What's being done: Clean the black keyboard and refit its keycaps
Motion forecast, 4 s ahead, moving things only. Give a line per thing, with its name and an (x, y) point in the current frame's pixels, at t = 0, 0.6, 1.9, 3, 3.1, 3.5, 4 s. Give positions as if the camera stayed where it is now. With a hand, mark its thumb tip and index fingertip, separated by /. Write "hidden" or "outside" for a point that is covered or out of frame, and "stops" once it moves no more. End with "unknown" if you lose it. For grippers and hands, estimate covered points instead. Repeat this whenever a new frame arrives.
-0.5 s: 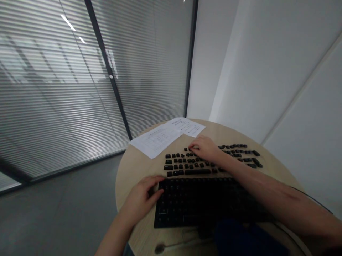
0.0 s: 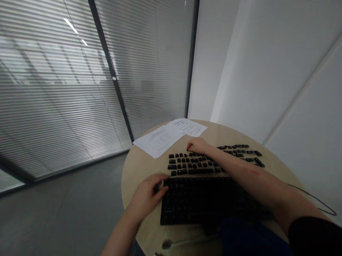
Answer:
black keycap: (188, 149) (187, 182) (188, 179) stops
black keycap: (194, 149) (194, 149) (194, 149) (195, 176) (195, 178) (192, 182) (191, 180)
right hand: (190, 149)/(188, 149) (189, 186)/(186, 185) (197, 157)/(195, 157) (199, 175)/(195, 175) (199, 181)/(195, 182) (196, 187)/(192, 188) (195, 189)/(192, 189)

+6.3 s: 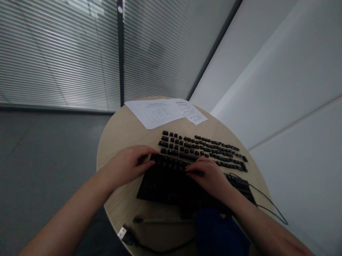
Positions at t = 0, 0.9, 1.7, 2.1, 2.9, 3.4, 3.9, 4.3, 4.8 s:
black keycap: (196, 137) (196, 137) (195, 134) (197, 158) (190, 171) hidden hidden hidden hidden
black keycap: (199, 137) (199, 137) (199, 137) (199, 137) (199, 137) (199, 137) (199, 137) (198, 136) (193, 135)
right hand: (189, 173)/(185, 173) (196, 162)/(192, 162) (197, 136)/(195, 133) (199, 158)/(197, 156) (194, 174)/(190, 176) (199, 165)/(194, 163) (206, 137)/(203, 135) (202, 137)/(199, 137) (195, 135)/(193, 135)

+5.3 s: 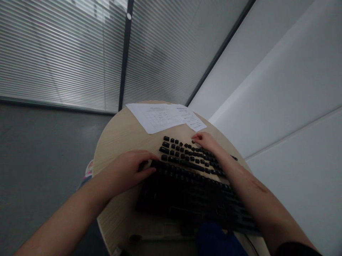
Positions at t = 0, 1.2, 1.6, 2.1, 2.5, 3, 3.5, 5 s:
black keycap: (193, 141) (242, 168) (223, 173) (211, 176) stops
right hand: (194, 141)/(192, 139) (214, 173)/(211, 167) (205, 181)/(203, 177) (196, 185)/(196, 181) stops

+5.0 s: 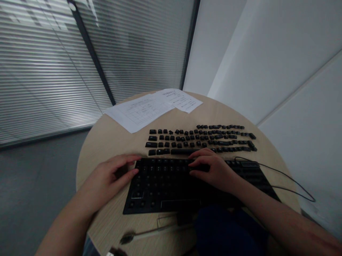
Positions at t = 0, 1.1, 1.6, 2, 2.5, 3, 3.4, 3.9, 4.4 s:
black keycap: (198, 127) (198, 127) (198, 127) (198, 127) (198, 127) (195, 124) (198, 164) (197, 167) (197, 168)
right hand: (190, 172)/(190, 170) (191, 171)/(190, 170) (190, 173)/(192, 176) (205, 143)/(200, 143) (201, 125)/(197, 122) (197, 124)/(194, 122) (201, 168)/(196, 166) (200, 171)/(196, 169) (200, 170)/(197, 168)

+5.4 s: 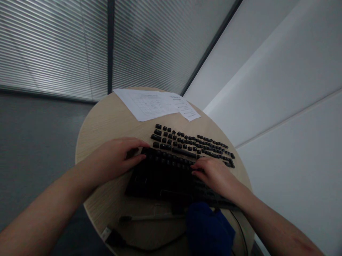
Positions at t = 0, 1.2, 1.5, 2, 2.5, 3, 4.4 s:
black keycap: (199, 137) (199, 137) (199, 137) (196, 133) (199, 144) (199, 167) (200, 165)
right hand: (194, 172)/(191, 172) (208, 138)/(205, 138) (204, 134)/(200, 132) (199, 135)/(196, 133) (202, 148)/(198, 145) (199, 170)/(200, 168) (204, 169)/(199, 164)

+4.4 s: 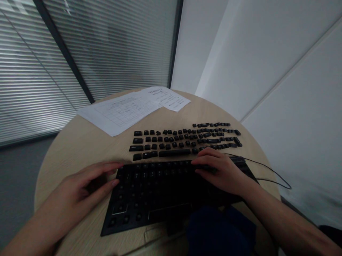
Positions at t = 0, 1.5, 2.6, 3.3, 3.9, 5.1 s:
black keycap: (194, 125) (194, 125) (194, 125) (193, 124) (199, 165) (196, 167)
right hand: (199, 169)/(190, 165) (192, 171)/(191, 172) (200, 124)/(197, 123) (197, 125)/(195, 125) (203, 167)/(203, 168) (204, 169)/(200, 175)

